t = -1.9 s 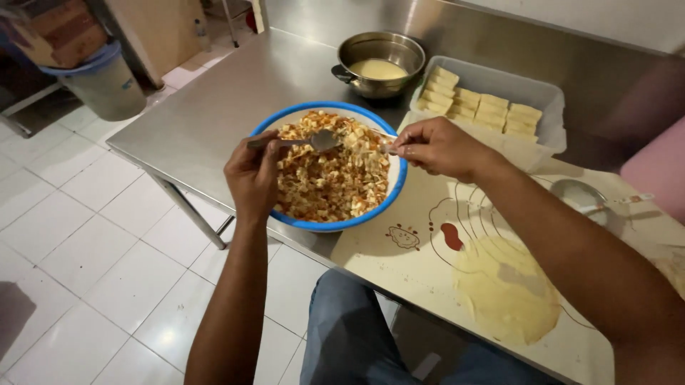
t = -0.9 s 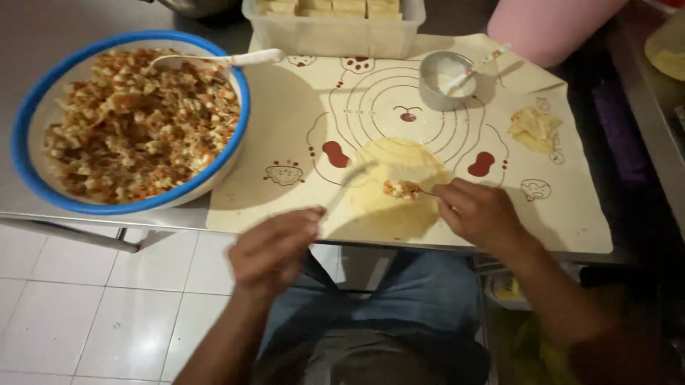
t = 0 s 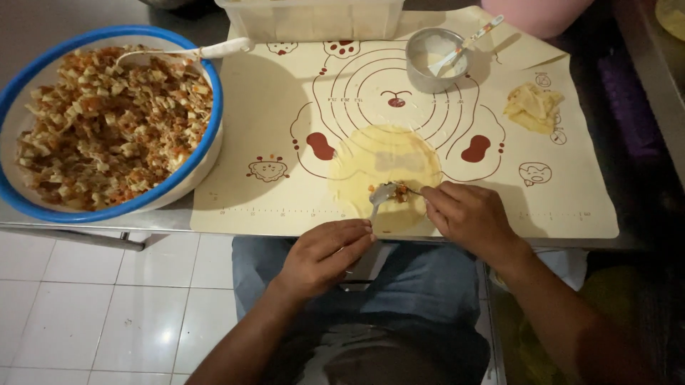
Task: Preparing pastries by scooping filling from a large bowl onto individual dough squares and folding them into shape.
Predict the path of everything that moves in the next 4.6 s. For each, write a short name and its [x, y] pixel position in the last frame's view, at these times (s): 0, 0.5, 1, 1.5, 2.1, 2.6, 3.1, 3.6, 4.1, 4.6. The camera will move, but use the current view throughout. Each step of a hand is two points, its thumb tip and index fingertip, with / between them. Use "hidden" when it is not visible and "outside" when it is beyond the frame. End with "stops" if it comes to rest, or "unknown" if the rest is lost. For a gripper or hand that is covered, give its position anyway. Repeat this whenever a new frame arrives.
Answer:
metal spoon: [377, 203] [379, 203] [379, 202] [356, 205] [352, 196] [371, 201] [367, 191] [354, 203] [362, 200] [366, 193]
metal spoon: [410, 190] [410, 190] [423, 178] [427, 198] [444, 197] [420, 195] [436, 185] [417, 194] [421, 185] [414, 204]
left hand: [366, 244]/[376, 239] [371, 241]/[379, 237] [368, 242]/[377, 242] [342, 238]/[351, 234] [340, 224]/[348, 217] [356, 228]/[366, 224] [345, 210]/[349, 208] [334, 222]/[341, 218] [346, 219]/[355, 216] [349, 214]/[359, 210]
right hand: [429, 200]/[423, 196] [428, 198]/[424, 194] [453, 192]/[443, 187] [456, 211]/[445, 200] [474, 214]/[464, 205] [448, 212]/[437, 203] [465, 202]/[458, 196] [438, 209]/[431, 202] [450, 206]/[440, 196] [434, 217]/[422, 209]

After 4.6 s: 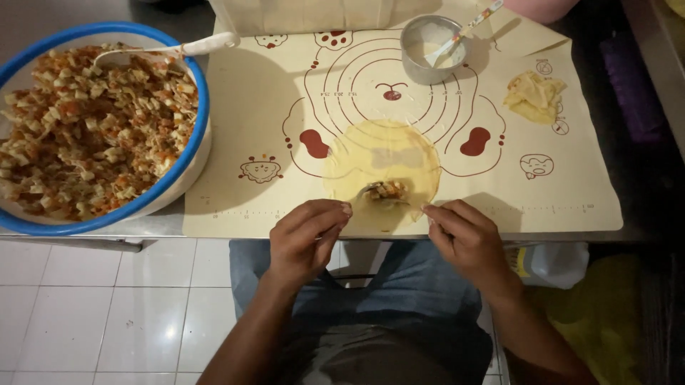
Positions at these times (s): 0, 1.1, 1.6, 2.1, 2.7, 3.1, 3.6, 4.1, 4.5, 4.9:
metal spoon: [360, 195] [347, 196] [345, 196] [356, 199] [357, 192] [355, 211] [357, 202] [368, 182] [350, 181] [348, 196]
metal spoon: [411, 203] [402, 194] [433, 195] [429, 204] [431, 198] [420, 180] [408, 177] [415, 201] [422, 177] [417, 188]
left hand: [343, 217]/[353, 214] [319, 218]/[324, 213] [324, 218]/[328, 214] [339, 223]/[347, 218] [337, 217]/[344, 215] [331, 225]/[334, 222] [335, 223]/[338, 220] [338, 193]/[342, 190] [317, 198]/[320, 195] [319, 211]/[322, 211]
right hand: [432, 216]/[419, 208] [428, 209]/[415, 200] [460, 217]/[452, 208] [454, 225]/[446, 215] [456, 220]/[448, 209] [454, 198]/[441, 190] [441, 192]/[428, 185] [450, 213]/[442, 205] [454, 195]/[446, 189] [447, 205]/[437, 200]

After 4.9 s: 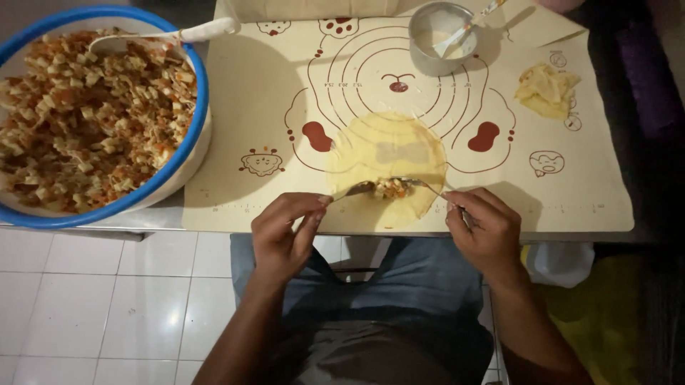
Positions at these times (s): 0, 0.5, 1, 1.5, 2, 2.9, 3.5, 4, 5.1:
metal spoon: [351, 191] [342, 189] [348, 191] [304, 174] [130, 157] [123, 190] stops
metal spoon: [423, 184] [396, 208] [410, 194] [427, 171] [178, 126] [184, 128] stops
thin yellow pastry wrapper: [387, 170] [387, 170] [387, 170] [387, 170] [387, 170] [387, 170] [401, 188] [394, 190] [376, 182]
left hand: [321, 208]/[325, 207] [310, 208]/[315, 207] [318, 211]/[322, 207] [284, 220]/[289, 222] [147, 193]/[134, 161] [435, 142]/[451, 141] [441, 162]/[440, 165] [434, 156]/[437, 156] [367, 165]/[375, 167]
right hand: [454, 203]/[443, 197] [430, 223]/[420, 217] [443, 212]/[433, 204] [458, 196]/[450, 188] [190, 150]/[168, 114] [464, 205]/[473, 187] [442, 203]/[457, 184] [426, 203]/[433, 202] [402, 219]/[401, 208]

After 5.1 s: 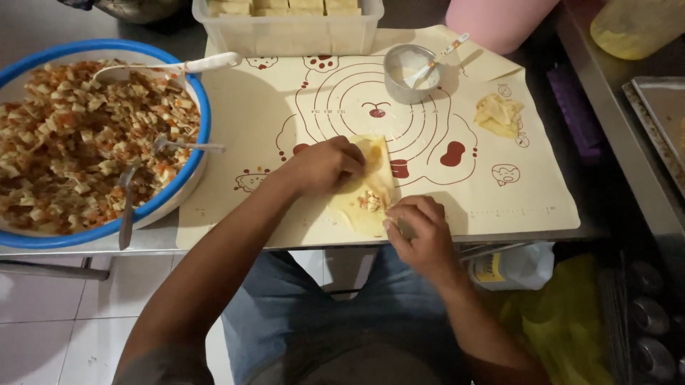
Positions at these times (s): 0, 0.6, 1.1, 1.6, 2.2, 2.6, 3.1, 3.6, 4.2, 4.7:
thin yellow pastry wrapper: [366, 190] [357, 182] [358, 181] [359, 180] [376, 179] [376, 189] [380, 194] [377, 187] stops
left hand: [354, 178]/[361, 180] [322, 177]/[317, 172] [318, 169]/[315, 166] [318, 165]/[320, 151] [350, 149]/[353, 130] [377, 151]/[383, 129] [404, 167]/[396, 144] [397, 75]/[412, 50] [319, 125]/[326, 116] [316, 137]/[325, 129]
right hand: [390, 224]/[388, 213] [342, 228]/[345, 219] [340, 218]/[335, 220] [338, 212]/[333, 215] [372, 217]/[368, 205] [386, 217]/[383, 201] [391, 215]/[388, 202] [425, 201]/[419, 189] [402, 150]/[383, 148] [387, 164]/[391, 162]

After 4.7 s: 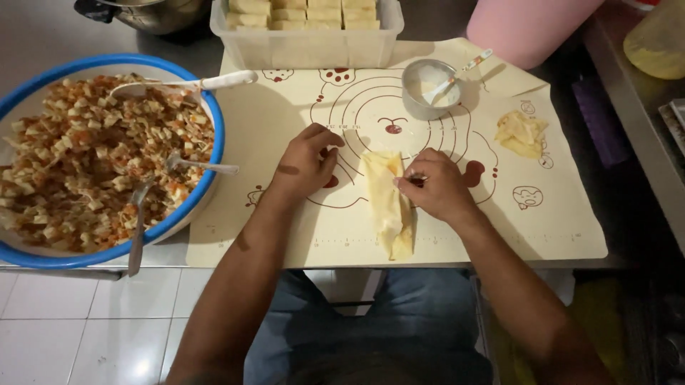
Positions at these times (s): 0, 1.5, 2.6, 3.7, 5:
left hand: [331, 155]/[340, 147] [329, 157]/[347, 137] [329, 157]/[342, 139] [327, 138]/[340, 122] [389, 240]/[386, 239]
right hand: [402, 183]/[407, 181] [458, 115]/[447, 105] [437, 160]/[392, 164] [401, 133]/[373, 132] [410, 242]/[411, 237]

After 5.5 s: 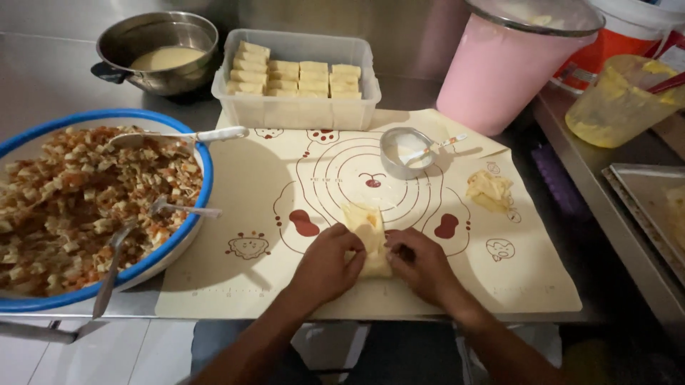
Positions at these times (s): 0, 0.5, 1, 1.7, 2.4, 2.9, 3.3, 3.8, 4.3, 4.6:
thin yellow pastry wrapper: [367, 240] [366, 236] [365, 231] [367, 227] [369, 229] [374, 218] [368, 213] [367, 202] [362, 194] [358, 193]
left hand: [364, 251]/[361, 252] [359, 252]/[360, 252] [365, 266]/[371, 251] [366, 238]/[364, 237] [364, 247]/[366, 230] [360, 230]/[364, 219] [363, 233]/[362, 204] [358, 213]/[359, 195] [348, 206]/[356, 184] [310, 182]/[323, 145]
right hand: [388, 256]/[386, 248] [374, 272]/[373, 261] [378, 265]/[375, 253] [378, 235]/[378, 236] [376, 240]/[370, 223] [378, 233]/[373, 209] [380, 232]/[372, 207] [376, 214]/[368, 194] [373, 208]/[363, 183] [373, 212]/[361, 177]

